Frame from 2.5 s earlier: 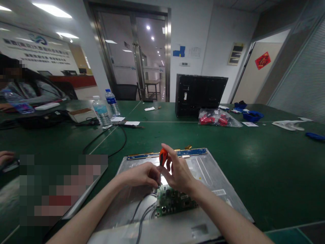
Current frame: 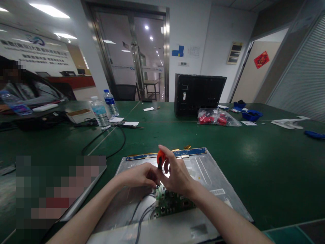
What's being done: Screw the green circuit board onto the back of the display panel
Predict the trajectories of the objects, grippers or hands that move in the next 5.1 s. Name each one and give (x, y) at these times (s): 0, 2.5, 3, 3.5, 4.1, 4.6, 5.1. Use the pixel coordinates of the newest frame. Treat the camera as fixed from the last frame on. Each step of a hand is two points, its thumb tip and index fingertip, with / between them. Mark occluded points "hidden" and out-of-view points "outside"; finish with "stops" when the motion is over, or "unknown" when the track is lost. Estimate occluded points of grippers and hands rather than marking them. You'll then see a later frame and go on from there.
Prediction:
orange and black screwdriver: (160, 161) hidden hidden (171, 153) (171, 146) (161, 156) (159, 160)

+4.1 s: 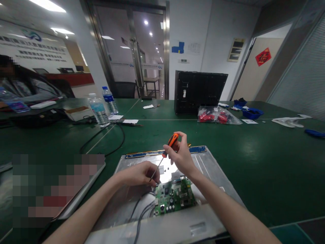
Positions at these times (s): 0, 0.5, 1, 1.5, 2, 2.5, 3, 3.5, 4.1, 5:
orange and black screwdriver: (171, 144) (161, 154) (159, 158) (159, 158) (157, 158) stops
right hand: (164, 148)/(173, 136) (157, 160)/(159, 142) (154, 165)/(158, 147) (155, 165)/(158, 146) (156, 166)/(155, 146) (155, 167)/(153, 146) (156, 165)/(154, 145) (156, 168)/(152, 145) (155, 165)/(153, 147) (155, 166)/(152, 148)

